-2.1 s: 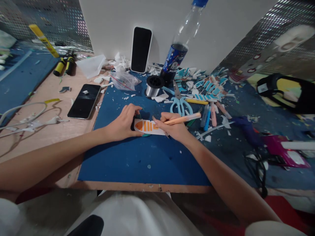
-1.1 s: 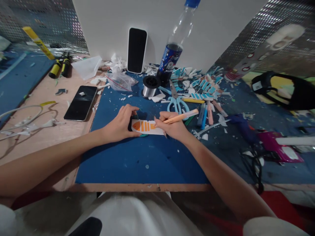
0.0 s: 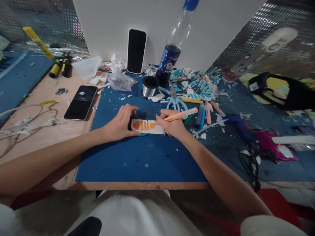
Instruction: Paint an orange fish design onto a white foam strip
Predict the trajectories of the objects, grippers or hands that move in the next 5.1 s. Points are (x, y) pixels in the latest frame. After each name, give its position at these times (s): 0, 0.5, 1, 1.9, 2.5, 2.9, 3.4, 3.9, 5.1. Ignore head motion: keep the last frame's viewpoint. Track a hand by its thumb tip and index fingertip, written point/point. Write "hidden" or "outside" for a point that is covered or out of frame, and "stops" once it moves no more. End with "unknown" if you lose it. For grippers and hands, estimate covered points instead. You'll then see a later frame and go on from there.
white foam strip with orange fish design: (148, 127) (147, 126) (148, 126) (148, 126) (148, 126) (147, 126) (148, 127) (148, 127) (150, 140)
left hand: (141, 133)/(139, 111) (141, 133)/(140, 111) (141, 133)/(140, 111) (141, 133)/(140, 111) (141, 133)/(140, 111) (141, 133)/(140, 111) (141, 133)/(140, 111) (142, 133)/(139, 111) (140, 165)/(148, 114)
right hand: (155, 117)/(169, 121) (155, 119)/(169, 123) (154, 119)/(169, 124) (155, 118)/(169, 123) (151, 118)/(163, 124) (151, 116)/(164, 124) (154, 117)/(167, 122) (159, 111)/(171, 119) (163, 107)/(170, 117)

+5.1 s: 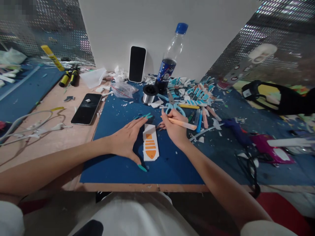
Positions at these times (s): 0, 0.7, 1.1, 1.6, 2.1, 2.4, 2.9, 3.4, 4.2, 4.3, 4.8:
orange paint marker: (180, 123) (177, 122) (177, 122) (173, 124) (173, 124) (173, 125) (174, 125) (174, 125) (175, 124) (173, 123) (172, 115)
left hand: (141, 167)/(148, 119) (146, 163)/(148, 118) (147, 163)/(149, 118) (146, 161)/(148, 119) stops
right hand: (162, 112)/(168, 121) (158, 119)/(167, 125) (158, 120)/(168, 127) (152, 123)/(163, 129) (151, 124)/(163, 130) (152, 124)/(164, 130) (154, 124)/(165, 130) (156, 124)/(168, 129) (155, 121)/(166, 129) (153, 122)/(163, 126) (156, 115)/(165, 122)

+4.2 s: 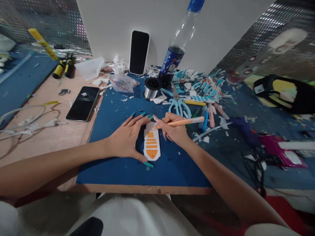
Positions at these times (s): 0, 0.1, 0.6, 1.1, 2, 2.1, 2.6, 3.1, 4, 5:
orange paint marker: (180, 123) (178, 123) (177, 113) (172, 118) (171, 116) (170, 116) (171, 116) (171, 116) (173, 118) (175, 119)
left hand: (147, 162)/(150, 118) (147, 162)/(150, 117) (147, 161)/(149, 117) (147, 161)/(148, 117) (147, 161)/(148, 116) (148, 161)/(148, 116) (147, 162)/(147, 113) stops
right hand: (158, 120)/(169, 128) (155, 121)/(166, 126) (159, 113)/(168, 121) (153, 120)/(164, 126) (152, 120)/(162, 126) (152, 119)/(162, 125) (151, 119)/(160, 123) (149, 121)/(159, 122) (153, 119)/(162, 124) (155, 120)/(165, 125)

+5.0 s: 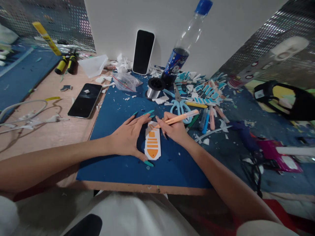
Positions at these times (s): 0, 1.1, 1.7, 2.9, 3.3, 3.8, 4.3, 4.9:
orange paint marker: (177, 119) (181, 119) (180, 121) (183, 121) (181, 122) (180, 123) (176, 123) (176, 121)

